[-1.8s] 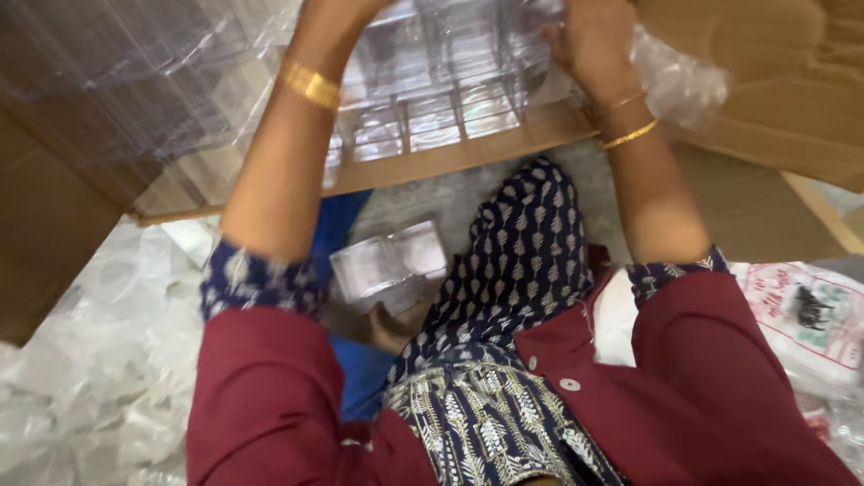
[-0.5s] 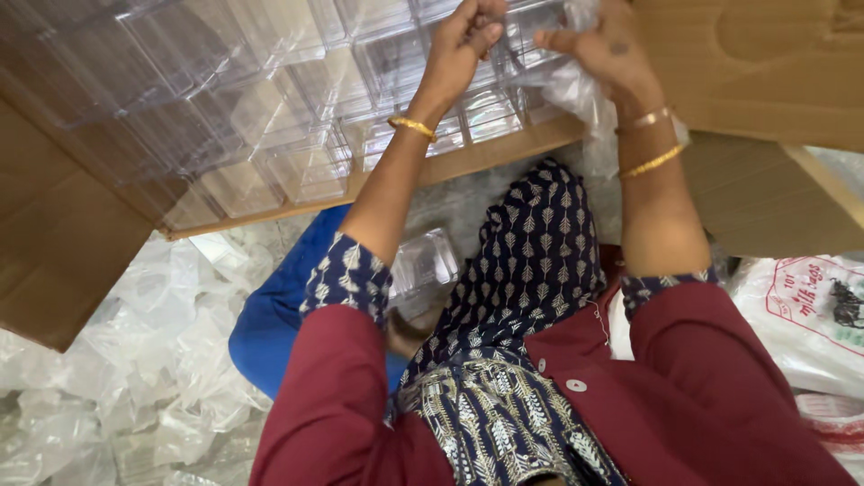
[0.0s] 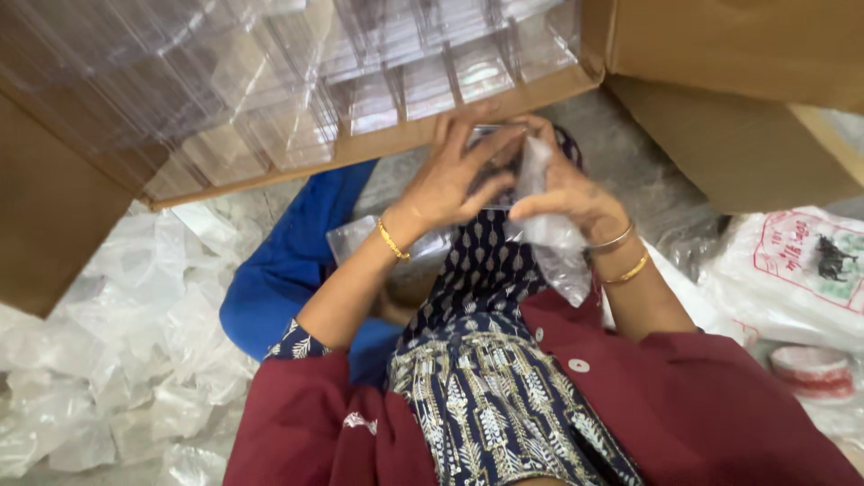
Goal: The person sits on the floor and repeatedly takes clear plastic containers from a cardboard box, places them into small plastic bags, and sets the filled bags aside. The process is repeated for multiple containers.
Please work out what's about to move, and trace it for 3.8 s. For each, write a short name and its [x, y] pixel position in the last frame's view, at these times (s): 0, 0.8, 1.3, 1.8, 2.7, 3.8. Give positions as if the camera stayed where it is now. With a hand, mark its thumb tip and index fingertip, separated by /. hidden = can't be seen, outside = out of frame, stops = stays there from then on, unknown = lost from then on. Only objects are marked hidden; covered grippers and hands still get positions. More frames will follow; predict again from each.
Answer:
bunch of clear plastic bags: [556, 236] [544, 260] [534, 265] [524, 272] [511, 246] [509, 247]
clear plastic container: [489, 165] [475, 210] [471, 216] [454, 211] [437, 246] [443, 233]
clear plastic container: [510, 165] [509, 200] [505, 206] [492, 201] [476, 236] [482, 223]
left hand: [505, 180]/[510, 132] [473, 267]/[476, 176] [474, 272]/[476, 184] [466, 264]/[464, 173] [446, 297]/[440, 215] [462, 288]/[450, 216]
right hand: [512, 217]/[513, 123] [514, 254]/[525, 139] [499, 269]/[500, 152] [480, 261]/[483, 156] [468, 291]/[465, 182] [465, 287]/[473, 185]

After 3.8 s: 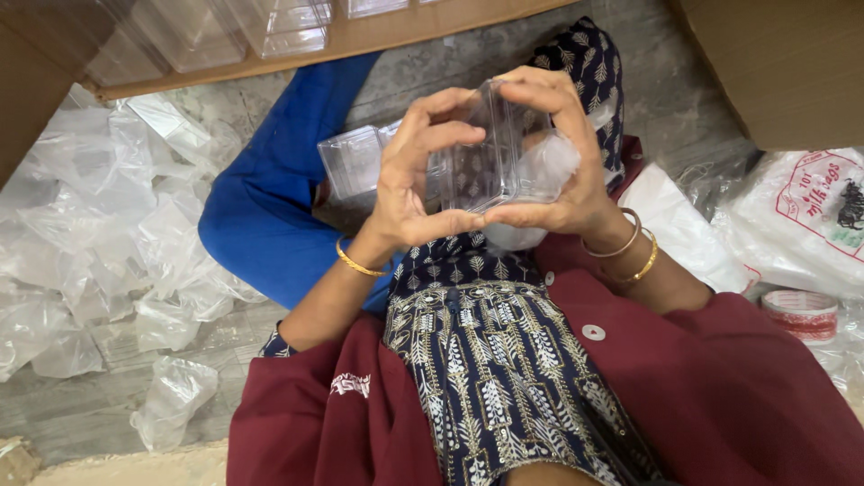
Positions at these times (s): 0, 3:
bunch of clear plastic bags: [543, 175] [494, 210]
clear plastic container: [466, 155] [289, 69]
clear plastic container: [513, 146] [420, 161]
left hand: [482, 219]/[476, 134] [253, 62]/outside
right hand: [485, 219]/[509, 96] [420, 144]/[430, 107]

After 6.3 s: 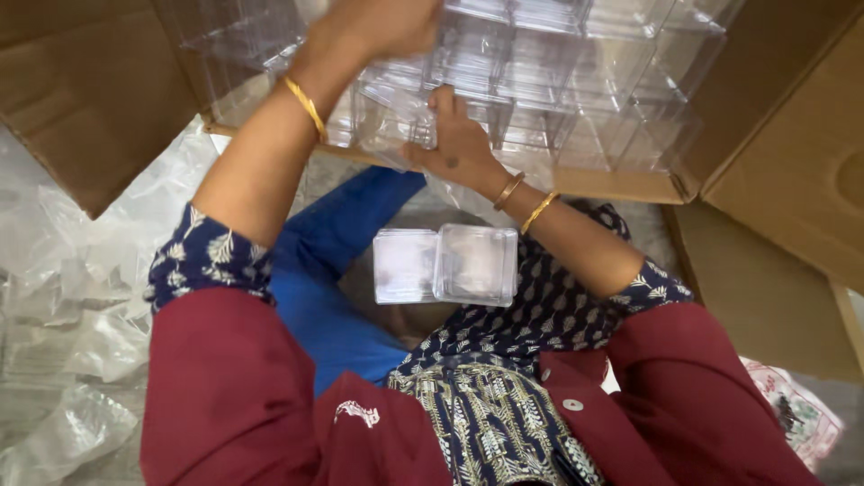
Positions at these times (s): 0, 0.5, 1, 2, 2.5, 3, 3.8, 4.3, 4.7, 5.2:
bunch of clear plastic bags: [466, 189] [467, 164] [605, 309] [590, 310] [571, 293] [582, 352] [605, 305] [596, 355] [557, 325] [631, 375]
clear plastic container: [398, 119] [415, 116] [590, 241] [502, 239] [502, 239] [502, 239] [502, 239] [502, 239] [502, 239] [587, 291]
clear plastic container: hidden hidden [369, 205] [416, 254] stops
small clear plastic bag: hidden hidden hidden hidden hidden hidden [540, 366] [517, 386] [501, 320] [561, 388]
right hand: [408, 153]/[434, 103] [433, 129]/[448, 84] [647, 222]/[641, 188] [603, 297]/[628, 251] outside [592, 312]/[601, 294] [593, 302]/[606, 295] [607, 329]/[600, 333] [549, 256]/[552, 244] [647, 315]/[642, 265]

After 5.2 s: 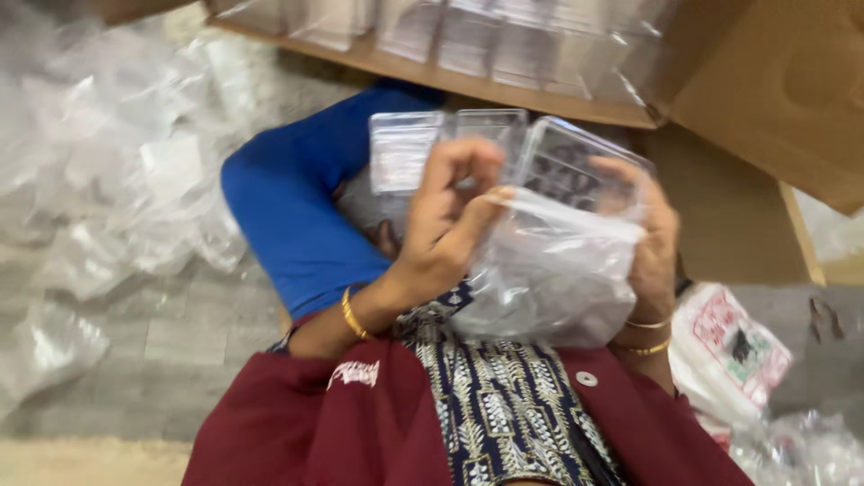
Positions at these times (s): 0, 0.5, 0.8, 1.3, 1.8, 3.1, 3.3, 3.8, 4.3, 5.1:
bunch of clear plastic bags: [614, 277] [614, 226] [543, 268] [577, 304] [572, 296] [603, 204] [622, 195] [581, 224] [589, 206] [536, 246]
clear plastic container: [578, 175] [515, 266] [495, 309] [507, 313] [520, 233] [449, 203] [174, 136] hidden hidden hidden
small clear plastic bag: [551, 273] [520, 276] [493, 315] [496, 328] [506, 287] [459, 205] [174, 139] hidden hidden hidden
small clear plastic bag: hidden hidden hidden hidden hidden hidden hidden hidden [527, 267] [426, 239]
left hand: [503, 192]/[494, 155] [518, 204]/[534, 195] [489, 267]/[512, 270] [491, 268]/[502, 273] [463, 229]/[466, 198] [449, 234]/[451, 199] [103, 128]/[94, 111] [348, 152]/[356, 138] [511, 215]/[513, 223] [378, 185]/[381, 182]
right hand: [632, 212]/[626, 174] [586, 209]/[569, 201] [544, 237]/[548, 239] [557, 345]/[572, 331] [561, 283]/[558, 268] [673, 146]/[687, 116] [656, 177]/[687, 142] [596, 191]/[601, 198] [584, 206]/[573, 219] [469, 207]/[464, 194]

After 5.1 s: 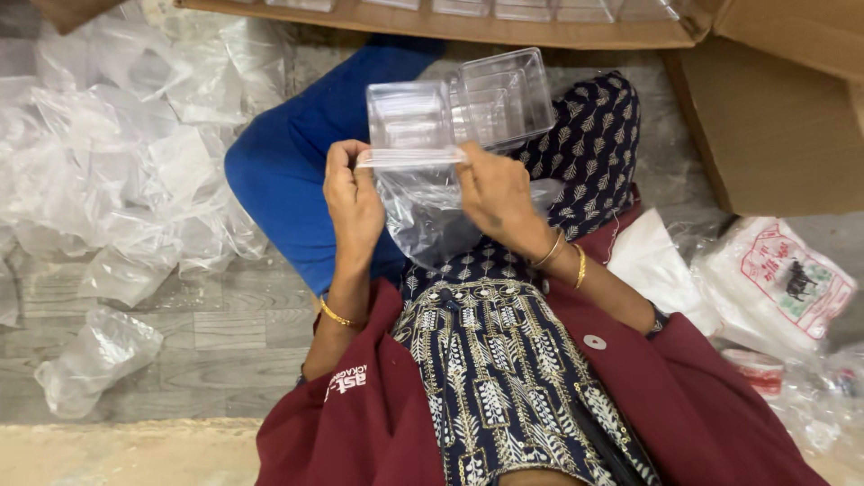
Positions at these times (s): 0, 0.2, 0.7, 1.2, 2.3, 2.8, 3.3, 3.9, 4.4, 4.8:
bunch of clear plastic bags: [540, 200] [537, 187] [528, 144] [563, 102] hidden hidden hidden hidden hidden hidden
clear plastic container: [410, 121] [424, 143] [508, 269] [149, 136] hidden hidden hidden hidden hidden hidden
small clear plastic bag: [421, 205] [437, 216] [515, 251] [152, 140] hidden hidden hidden hidden hidden hidden
small clear plastic bag: hidden hidden hidden hidden [537, 180] [540, 192] [537, 205] [531, 213] [512, 206] [514, 192]
left hand: [362, 154]/[365, 150] [371, 185]/[371, 191] [492, 233]/[520, 207] [101, 151]/[95, 155] [497, 162]/[493, 145] [502, 161]/[498, 163] [536, 190]/[530, 182] [516, 175]/[515, 162] [486, 159]/[500, 171] [489, 136]/[495, 150]
right hand: [464, 165]/[457, 152] [488, 156]/[483, 158] [536, 135]/[547, 160] [575, 74]/[581, 52] [572, 146]/[593, 128] [582, 137]/[611, 132] [588, 139]/[584, 153] [566, 145]/[566, 153] [559, 119]/[550, 141] [564, 109]/[552, 131]

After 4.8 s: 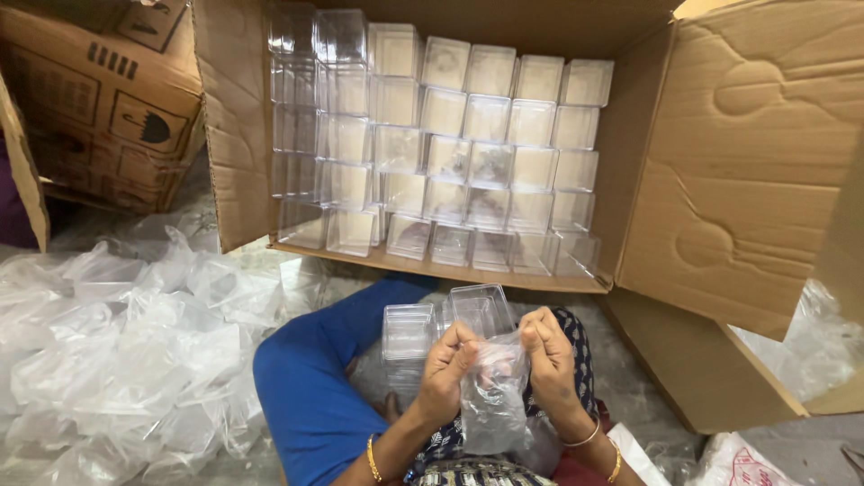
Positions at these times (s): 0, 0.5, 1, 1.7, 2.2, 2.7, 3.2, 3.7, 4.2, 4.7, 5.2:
clear plastic container: [481, 311] [481, 311] [481, 311] [481, 311] [518, 385] [301, 316] hidden hidden hidden hidden hidden
small clear plastic bag: [495, 392] [510, 402] [506, 402] [485, 385] [525, 394] [301, 316] hidden hidden hidden hidden hidden
white stack of plastic bags: [635, 456] [635, 456] [635, 456] [635, 456] [635, 456] [635, 456] [635, 456] outside [655, 381] [569, 342] [567, 364]
left hand: [474, 343]/[479, 355] [503, 361]/[510, 355] [468, 350]/[459, 347] [444, 348]/[444, 335] [471, 336]/[470, 320] [273, 329]/[272, 313] [166, 349]/[157, 348] [191, 346]/[179, 349] [436, 366]/[400, 327] [539, 324]/[534, 268] [539, 353]/[549, 348]
right hand: [526, 329]/[521, 345] [520, 338]/[520, 351] [548, 333]/[534, 351] [520, 348]/[520, 344] [564, 329]/[545, 331] [567, 303]/[567, 304] [778, 466]/[781, 465] [614, 482]/[629, 446] [672, 403]/[669, 388] [599, 349]/[591, 332] [597, 345]/[591, 347]

